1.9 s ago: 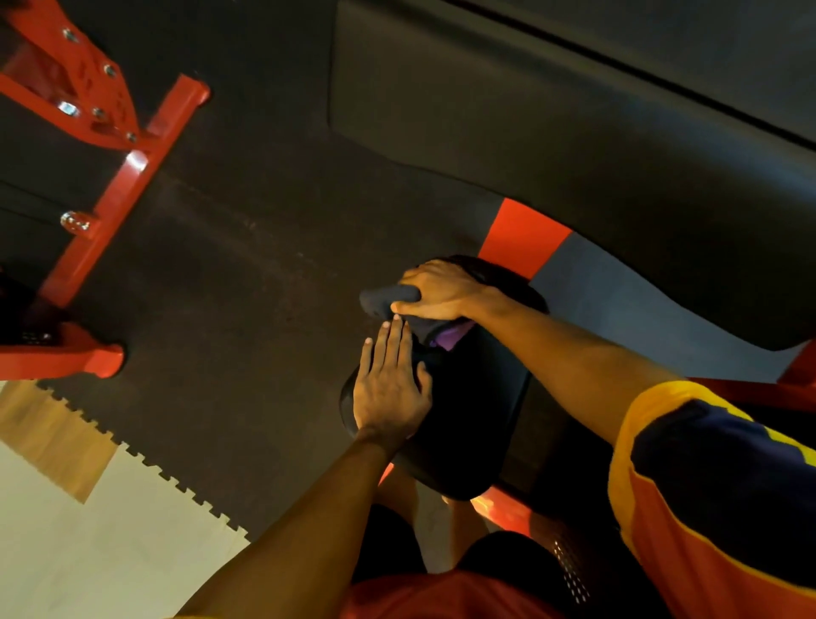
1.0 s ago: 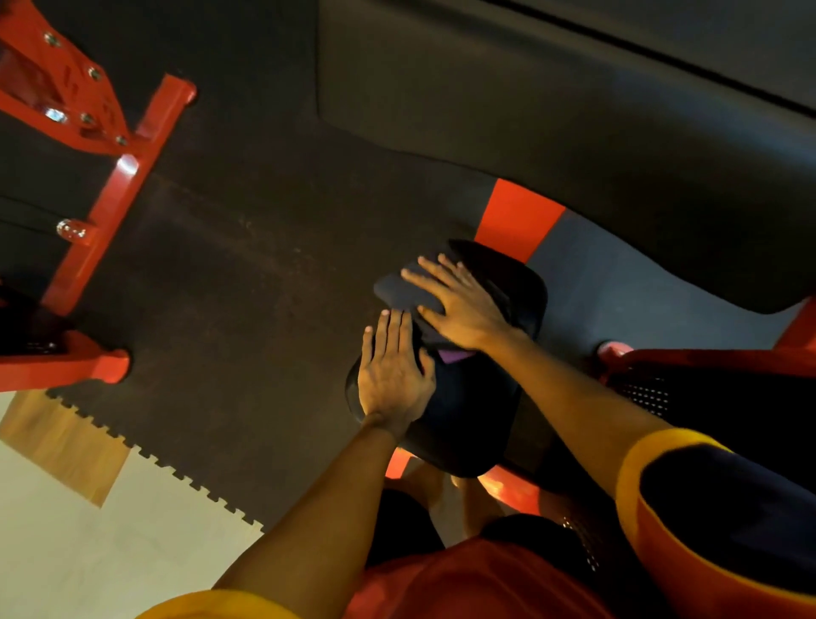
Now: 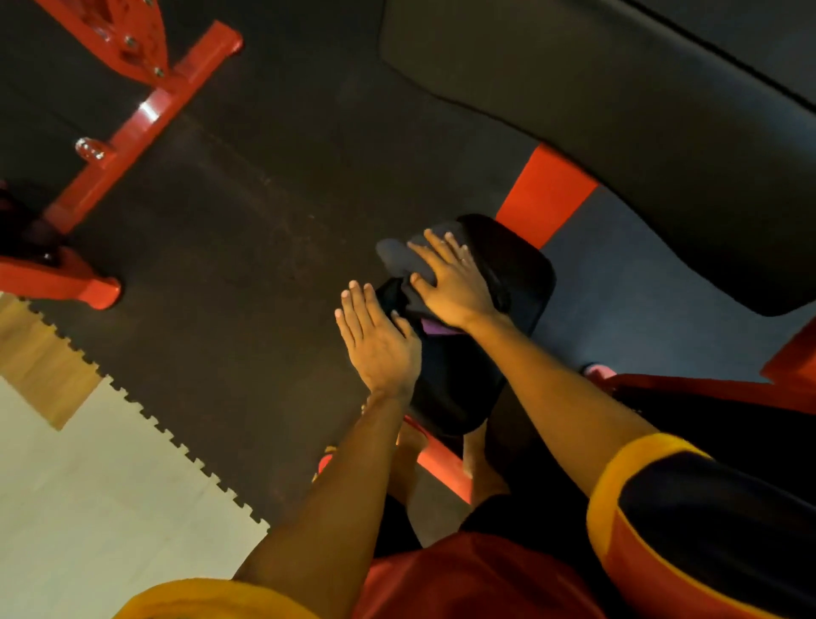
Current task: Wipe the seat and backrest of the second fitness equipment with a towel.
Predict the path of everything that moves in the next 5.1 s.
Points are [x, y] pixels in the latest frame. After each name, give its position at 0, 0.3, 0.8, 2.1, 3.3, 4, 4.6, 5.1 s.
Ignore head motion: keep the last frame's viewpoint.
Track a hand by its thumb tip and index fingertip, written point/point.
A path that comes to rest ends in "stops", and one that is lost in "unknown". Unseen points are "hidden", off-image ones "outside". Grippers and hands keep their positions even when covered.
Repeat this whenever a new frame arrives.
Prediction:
dark gray and purple towel: [423, 274] [439, 287] [414, 276] [410, 298] [440, 319] [392, 329] [370, 352] [366, 346]
left hand: [390, 316]/[363, 291] [387, 331]/[350, 313] [385, 337]/[349, 314] [384, 339]/[354, 314] [380, 329]/[356, 308] [331, 351]/[341, 338] [309, 392]/[308, 378] [305, 390]/[304, 376]
right hand: [415, 278]/[415, 242] [436, 285]/[433, 247] [399, 266]/[401, 247] [395, 317]/[381, 280] [441, 325]/[422, 284] [370, 335]/[367, 290] [353, 383]/[333, 337] [329, 362]/[329, 332]

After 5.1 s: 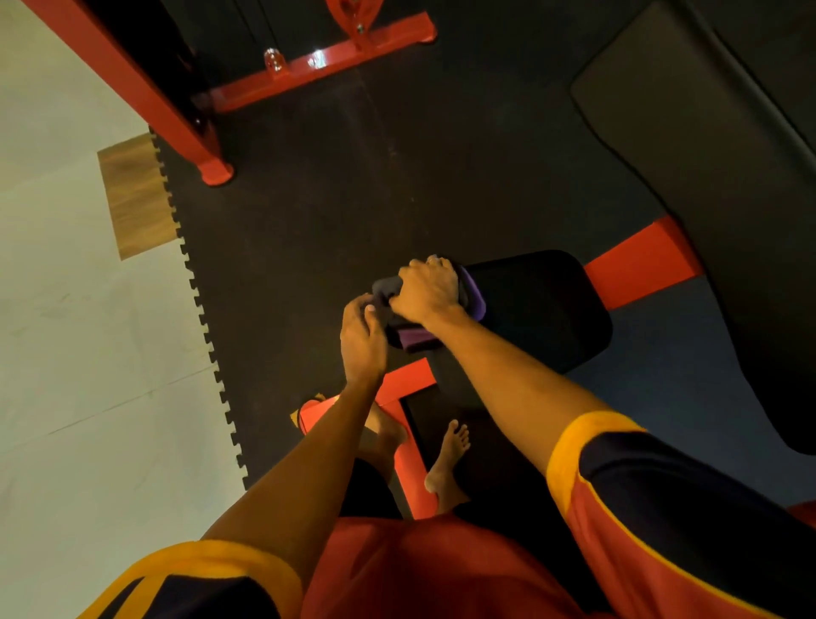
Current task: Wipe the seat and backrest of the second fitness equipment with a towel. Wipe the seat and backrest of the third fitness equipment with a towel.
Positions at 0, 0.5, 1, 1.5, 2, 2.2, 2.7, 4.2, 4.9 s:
dark gray and purple towel: [427, 306] [435, 333] [389, 272] [307, 144] outside outside outside outside outside
left hand: [366, 308]/[370, 299] [368, 302]/[373, 296] [378, 237]/[370, 233] [297, 107]/[305, 84] outside outside outside outside outside
right hand: [393, 300]/[404, 279] [407, 342]/[397, 317] [379, 270]/[392, 227] [328, 160]/[340, 84] outside outside outside outside outside

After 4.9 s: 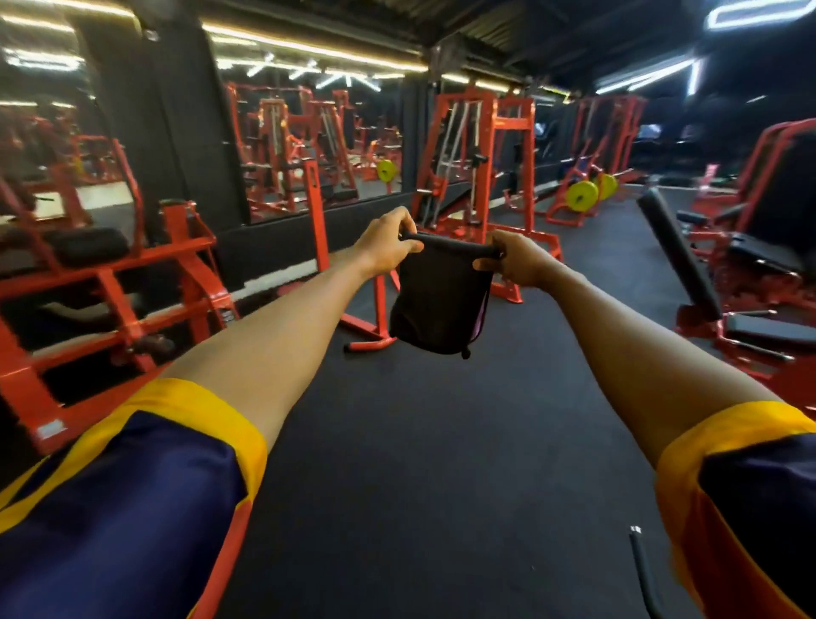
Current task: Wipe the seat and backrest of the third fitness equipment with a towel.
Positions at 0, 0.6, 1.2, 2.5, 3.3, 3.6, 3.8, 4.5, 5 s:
dark gray and purple towel: [445, 292] [485, 258] [561, 256] [669, 236] [688, 202] [694, 192] [677, 204] [671, 208] [668, 204]
left hand: [421, 248]/[410, 237] [474, 226]/[469, 217] [557, 229]/[555, 223] [671, 217]/[670, 217] [684, 187]/[685, 188] [656, 188]/[656, 188] [659, 190]/[657, 190] [655, 190]/[654, 190] [652, 191]/[651, 191]
right hand: [477, 266]/[488, 258] [515, 246]/[522, 240] [588, 248]/[593, 244] [689, 232]/[696, 226] [695, 199]/[697, 191] [698, 185]/[701, 180] [673, 196]/[670, 196] [668, 198]/[667, 193] [663, 198]/[661, 190]

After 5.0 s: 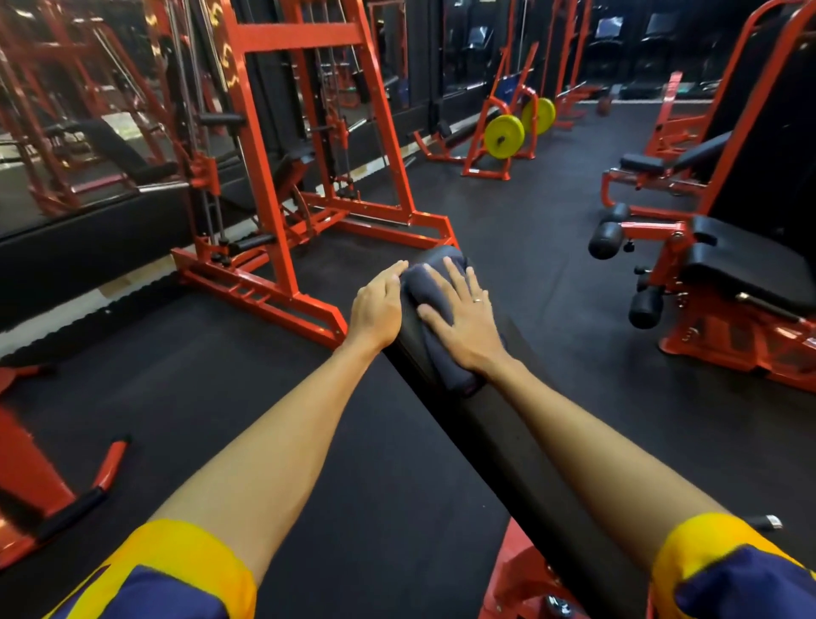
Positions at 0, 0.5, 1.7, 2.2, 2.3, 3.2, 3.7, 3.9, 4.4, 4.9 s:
dark gray and purple towel: [444, 324] [454, 282] [461, 309] [443, 328] [466, 346] [418, 340] [414, 341] [465, 367] [480, 371] [493, 355]
left hand: [388, 277]/[402, 266] [392, 275]/[405, 264] [406, 275]/[417, 253] [410, 276]/[425, 255] [411, 273]/[422, 252] [401, 274]/[417, 255] [402, 273]/[417, 255] [401, 275]/[419, 256] [408, 274]/[420, 253] [417, 285]/[417, 255]
right hand: [421, 308]/[427, 268] [436, 232]/[432, 244] [434, 285]/[451, 256] [430, 301]/[446, 271] [456, 323]/[470, 304] [416, 320]/[432, 316] [395, 327]/[425, 308] [461, 350]/[482, 341] [478, 359]/[500, 335] [479, 361]/[486, 318]

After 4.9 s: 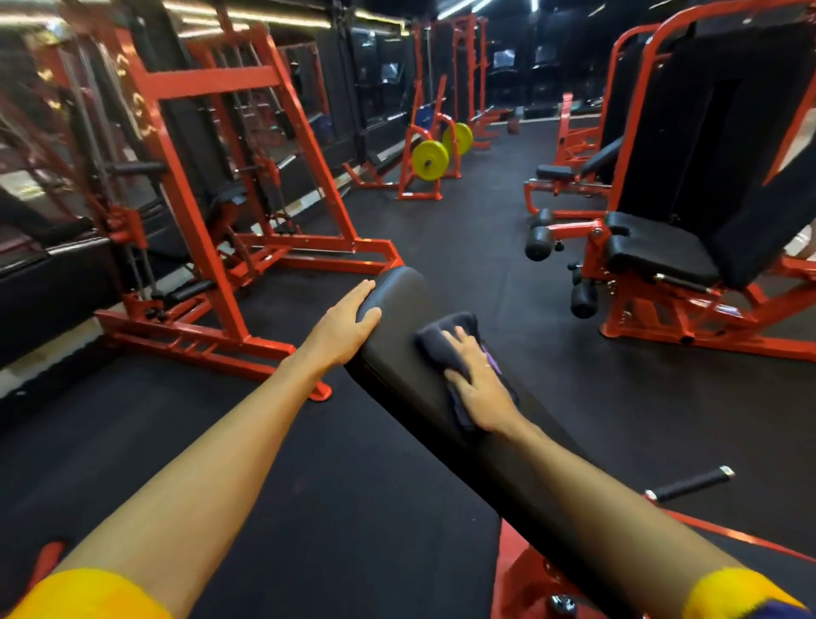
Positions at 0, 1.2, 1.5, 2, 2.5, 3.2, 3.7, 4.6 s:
dark gray and purple towel: [459, 365] [481, 350] [470, 332] [482, 367] [489, 385] [479, 434] [474, 444] [498, 433]
left hand: [375, 309]/[369, 281] [441, 341]/[432, 299] [439, 340]/[431, 300] [438, 343]/[431, 304] [445, 345]/[438, 307] [448, 358]/[446, 325] [451, 380]/[453, 345] [460, 380]/[462, 348]
right hand: [447, 374]/[446, 330] [480, 324]/[476, 325] [462, 310]/[455, 303] [468, 354]/[471, 333] [481, 369]/[499, 353] [466, 432]/[490, 417] [462, 439]/[489, 430] [485, 410]/[505, 394]

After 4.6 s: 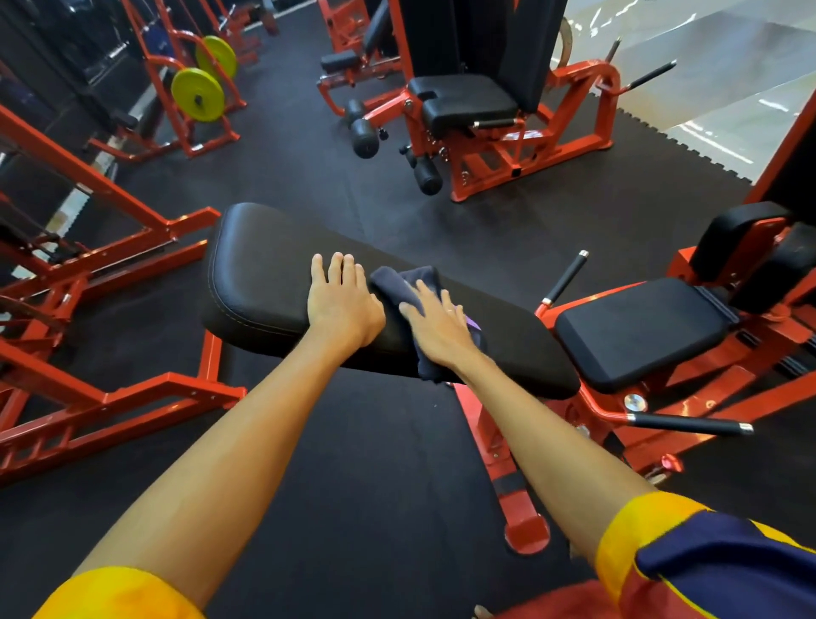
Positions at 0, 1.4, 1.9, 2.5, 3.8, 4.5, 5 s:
dark gray and purple towel: [427, 319] [428, 281] [422, 276] [412, 266] [500, 339] [477, 345] [481, 345]
left hand: [369, 291]/[354, 260] [399, 280]/[368, 248] [401, 274]/[371, 242] [398, 276]/[368, 244] [426, 306]/[407, 275] [431, 309]/[415, 279] [435, 306]/[422, 280]
right hand: [407, 305]/[416, 282] [421, 263]/[417, 261] [403, 249]/[402, 262] [395, 253]/[393, 240] [495, 334]/[498, 315] [454, 345]/[465, 327] [462, 351]/[474, 330]

